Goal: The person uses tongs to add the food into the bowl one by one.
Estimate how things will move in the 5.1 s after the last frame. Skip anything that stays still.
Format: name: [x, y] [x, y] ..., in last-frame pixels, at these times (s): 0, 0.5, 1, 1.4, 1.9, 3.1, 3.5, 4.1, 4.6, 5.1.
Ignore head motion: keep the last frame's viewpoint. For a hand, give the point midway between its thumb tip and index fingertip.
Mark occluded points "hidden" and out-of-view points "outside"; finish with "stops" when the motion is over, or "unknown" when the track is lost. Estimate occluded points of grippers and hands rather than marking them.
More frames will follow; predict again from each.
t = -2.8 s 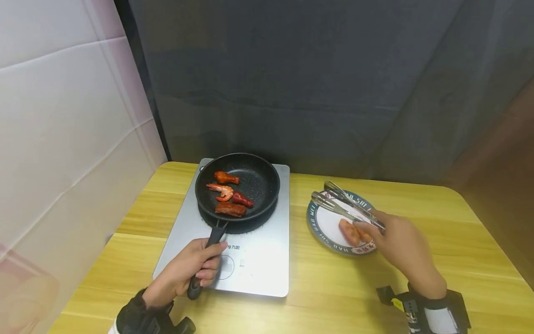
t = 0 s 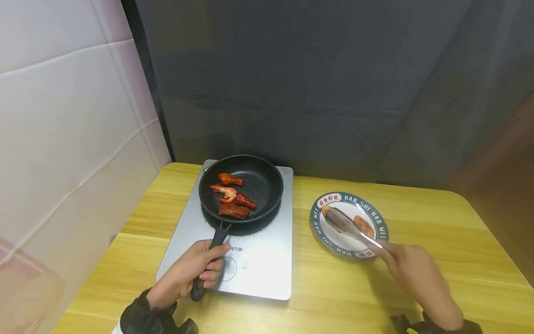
metal tongs: [357, 232] [317, 206] [282, 191] [273, 192] [272, 193] [274, 191] [278, 183] [341, 187] [363, 216] [382, 234]
golden chicken wing: [333, 217] [292, 193] [261, 184] [253, 189] stops
right hand: [382, 252] [341, 220] [304, 204] [293, 204] [292, 205] [292, 201] [298, 197] [358, 202] [380, 233] [404, 252]

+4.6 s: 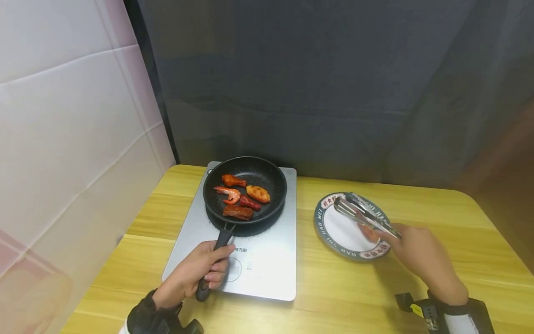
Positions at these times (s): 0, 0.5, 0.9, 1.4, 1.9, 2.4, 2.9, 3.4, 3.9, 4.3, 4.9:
metal tongs: [368, 217] [388, 235] [391, 237] [392, 239] [390, 238] [380, 235] [361, 225] [345, 204] [325, 192] [311, 188] [290, 181]
golden chicken wing: [368, 231] [368, 231] [368, 231] [367, 226] [367, 224] [355, 220] [336, 210] [319, 192] [300, 182] [286, 178] [268, 175]
right hand: [386, 234] [411, 253] [414, 257] [412, 257] [411, 255] [401, 252] [387, 245] [369, 221] [350, 207] [334, 201] [313, 195]

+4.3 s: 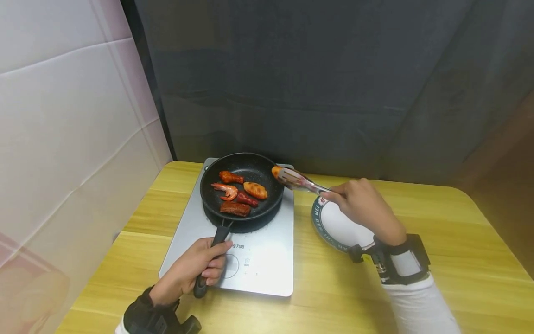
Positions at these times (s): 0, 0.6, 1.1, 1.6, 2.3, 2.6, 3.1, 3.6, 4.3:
metal tongs: [309, 185] [287, 178] [277, 176] [275, 174] [277, 171] [276, 170] [281, 168] [301, 173] [342, 191]
golden chicken wing: [284, 175] [266, 172] [255, 172] stops
right hand: [331, 198] [311, 192] [296, 187] [292, 184] [297, 182] [296, 181] [304, 179] [325, 188] [369, 207]

